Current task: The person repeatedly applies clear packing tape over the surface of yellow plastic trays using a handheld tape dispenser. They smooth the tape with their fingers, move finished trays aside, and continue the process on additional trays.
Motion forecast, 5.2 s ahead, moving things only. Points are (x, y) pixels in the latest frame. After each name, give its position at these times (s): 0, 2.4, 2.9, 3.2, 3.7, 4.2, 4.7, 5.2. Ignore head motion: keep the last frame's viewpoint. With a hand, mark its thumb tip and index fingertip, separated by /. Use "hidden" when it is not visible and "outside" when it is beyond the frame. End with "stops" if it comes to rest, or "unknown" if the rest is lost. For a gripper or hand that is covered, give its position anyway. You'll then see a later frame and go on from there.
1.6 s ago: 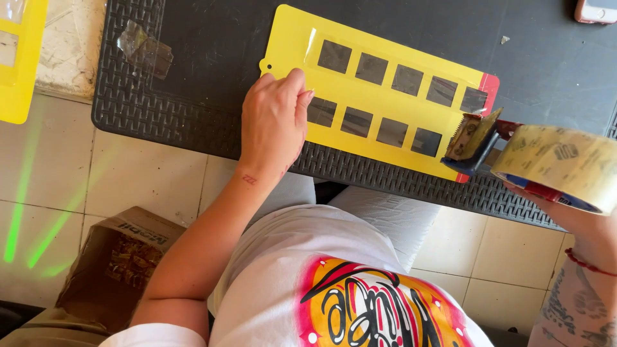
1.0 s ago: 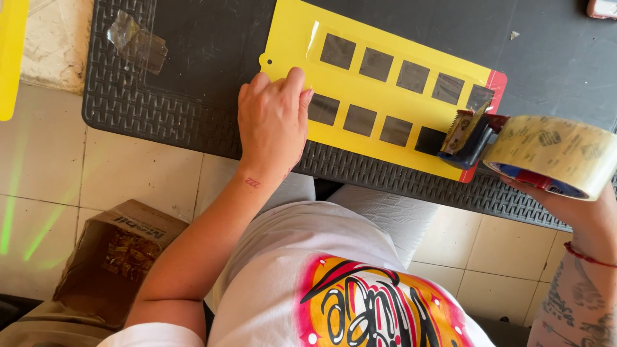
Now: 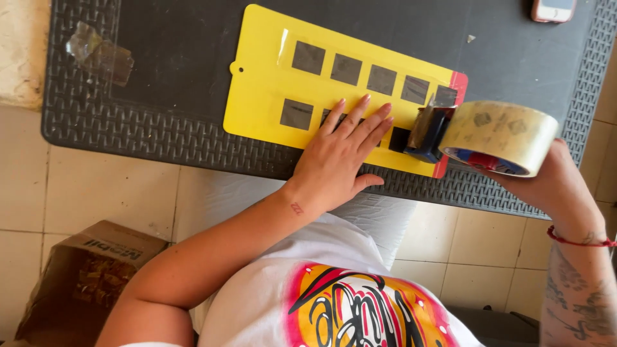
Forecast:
handheld tape dispenser with clear tape: (479, 138) (546, 122) (574, 147) (593, 163) outside outside (539, 119) (523, 123)
yellow tray with square cutouts: (347, 92) outside outside stops
yellow tray with square cutouts: hidden outside outside outside (215, 130) (279, 97) (316, 90) (316, 90)
left hand: (385, 178)/(394, 118) outside outside outside (362, 137)/(362, 128) (342, 147)/(349, 93) (444, 116)/(493, 21) (422, 78)/(394, 29)
right hand: (487, 171)/(496, 131) (518, 184)/(534, 179) (519, 183)/(537, 183) (519, 193)/(539, 196) (571, 167)/(544, 179) (510, 169)/(503, 172) (444, 146)/(456, 160) (436, 145)/(451, 154)

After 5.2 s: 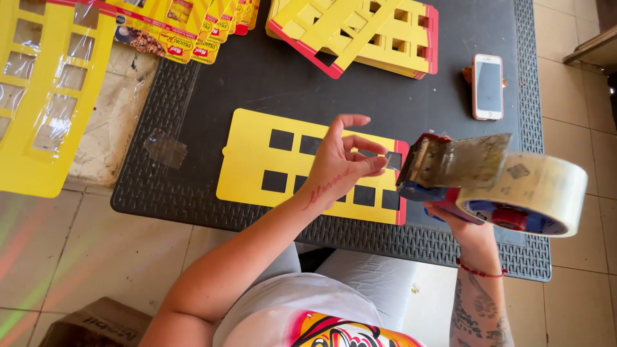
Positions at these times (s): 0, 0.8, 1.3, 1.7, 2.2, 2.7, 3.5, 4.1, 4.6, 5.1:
handheld tape dispenser with clear tape: (484, 188) (453, 153) (453, 162) (446, 156) (430, 144) (423, 142) (438, 152) (436, 162) (516, 176) (507, 199)
left hand: (391, 155)/(371, 126) (274, 127)/(250, 102) (270, 126)/(241, 116) (277, 125)/(257, 108) (272, 124)/(266, 107) (269, 126)/(272, 110) (334, 175)/(335, 133) (333, 173)/(331, 132) (344, 167)/(351, 121) (428, 160)/(418, 151)
right hand: (420, 209)/(433, 215) (439, 189)/(438, 142) (456, 166)/(446, 141) (439, 189)/(440, 150) (434, 175)/(435, 144) (430, 171)/(433, 148) (475, 168)/(501, 170) (504, 137)/(497, 151) (516, 207)/(531, 191) (435, 230)/(442, 235)

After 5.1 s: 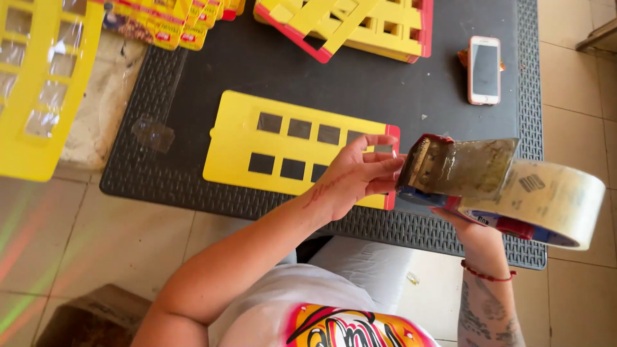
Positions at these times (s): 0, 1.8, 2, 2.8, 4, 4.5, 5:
handheld tape dispenser with clear tape: (496, 193) hidden (477, 197) (449, 192) (437, 184) (440, 191) (430, 192)
left hand: (400, 151)/(397, 142) (252, 160)/(215, 123) (249, 159)/(219, 129) (248, 159)/(235, 156) (370, 228)/(370, 177) (369, 236)/(368, 177) (367, 242)/(364, 175)

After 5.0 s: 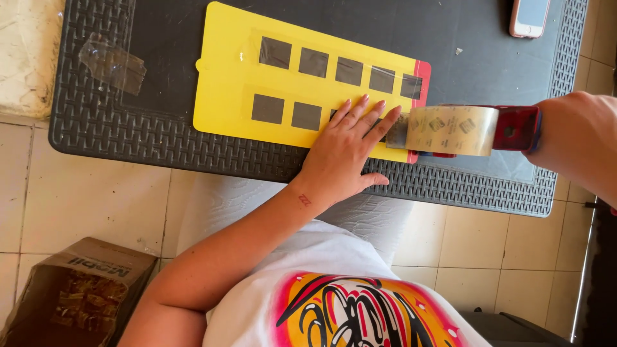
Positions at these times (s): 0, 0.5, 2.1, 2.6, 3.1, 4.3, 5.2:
handheld tape dispenser with clear tape: (458, 131) (521, 134) (494, 157) (565, 111) (573, 106) (597, 117) (555, 171)
yellow tray with square cutouts: (312, 84) (312, 84) outside outside stops
yellow tray with square cutouts: outside outside outside outside outside (348, 81) (348, 81)
left hand: (390, 187)/(401, 110) (394, 132)/(397, 87) outside outside outside (489, 143)/(490, 80) (449, 111)/(440, 130)
right hand: (541, 140)/(560, 146) (573, 149)/(564, 139) (527, 120)/(524, 135) (539, 131)/(526, 140) (536, 133)/(522, 145) (491, 154)/(482, 154) (449, 162)/(466, 134)

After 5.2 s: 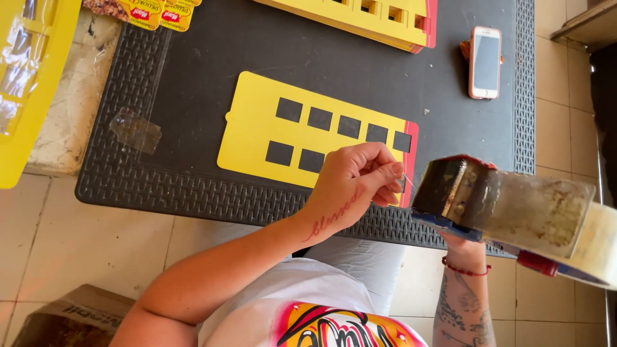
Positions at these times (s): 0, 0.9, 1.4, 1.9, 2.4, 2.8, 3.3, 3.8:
handheld tape dispenser with clear tape: (516, 214) (480, 138) (464, 133) (449, 126) (440, 125) (436, 126) (438, 127) (436, 122)
left hand: (405, 165)/(400, 180) (270, 91)/(269, 106) (279, 84)/(274, 93) (276, 93)/(270, 99) (278, 95)/(270, 98) (279, 97)/(268, 92) (276, 104)/(269, 89) (341, 144)/(352, 113)
right hand: (424, 206)/(436, 181) (461, 176)/(451, 149) (452, 165)/(451, 121) (445, 163)/(446, 121) (443, 158)/(445, 122) (443, 157)/(443, 125) (444, 158)/(446, 125) (446, 157)/(446, 130)

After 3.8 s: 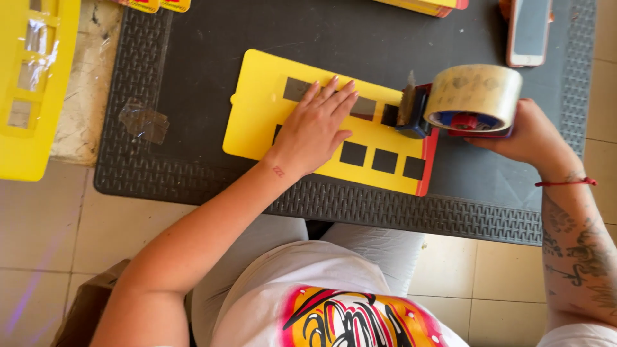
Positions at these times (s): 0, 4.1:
handheld tape dispenser with clear tape: (460, 103) (474, 168)
left hand: (351, 133)/(362, 99) (272, 133)/(254, 123)
right hand: (470, 142)/(471, 112) (555, 192)/(541, 152)

